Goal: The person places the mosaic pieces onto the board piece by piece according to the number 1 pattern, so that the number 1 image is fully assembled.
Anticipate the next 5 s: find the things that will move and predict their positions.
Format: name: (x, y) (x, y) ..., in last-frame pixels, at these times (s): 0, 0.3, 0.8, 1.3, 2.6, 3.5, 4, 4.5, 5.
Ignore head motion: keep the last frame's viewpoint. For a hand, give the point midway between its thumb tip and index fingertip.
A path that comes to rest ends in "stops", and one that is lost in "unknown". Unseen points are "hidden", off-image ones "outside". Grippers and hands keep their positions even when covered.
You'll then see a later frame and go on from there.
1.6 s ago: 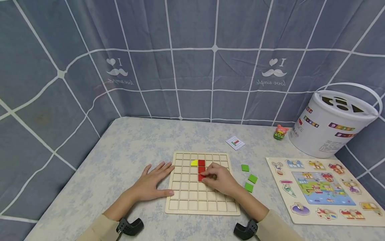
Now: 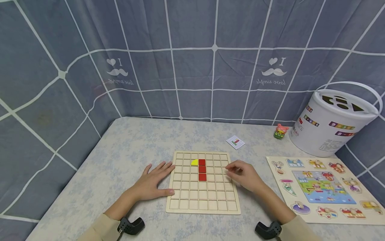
green square mosaic tile: (245, 167) (245, 167) (247, 165) (246, 167) (243, 166) (226, 174) (215, 179) (204, 180) (196, 181)
right hand: (224, 171) (232, 168) (241, 164) (242, 166) (237, 167) (220, 177) (209, 182) (199, 184) (191, 183)

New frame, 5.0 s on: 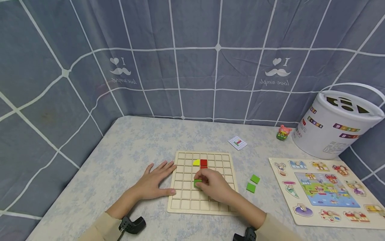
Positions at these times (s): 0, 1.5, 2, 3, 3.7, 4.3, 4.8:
right hand: (193, 183) (190, 186) (189, 186) (191, 187) (210, 184) (228, 179) (243, 176)

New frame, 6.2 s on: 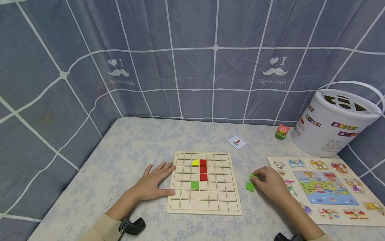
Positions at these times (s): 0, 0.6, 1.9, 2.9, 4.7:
green square mosaic tile: (253, 177) (251, 178) (230, 179) (214, 180) (204, 185)
right hand: (250, 179) (249, 178) (228, 180) (212, 182) (200, 187)

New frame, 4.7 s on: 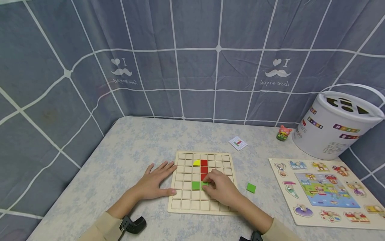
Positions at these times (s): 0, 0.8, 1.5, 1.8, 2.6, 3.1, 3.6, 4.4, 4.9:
green square mosaic tile: (251, 188) (251, 188) (251, 188) (251, 188) (251, 188) (251, 187) (251, 187) (247, 188) (240, 185)
right hand: (201, 187) (202, 187) (217, 185) (224, 183) (244, 184) (246, 187) (248, 188) (245, 190) (238, 186)

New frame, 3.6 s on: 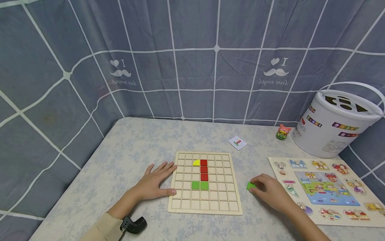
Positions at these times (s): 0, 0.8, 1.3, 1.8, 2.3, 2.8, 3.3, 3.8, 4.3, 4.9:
green square mosaic tile: (250, 186) (247, 187) (239, 184) (232, 181) (224, 181) (218, 183) (212, 184) stops
right hand: (248, 187) (245, 189) (238, 186) (230, 184) (222, 184) (216, 185) (210, 186) stops

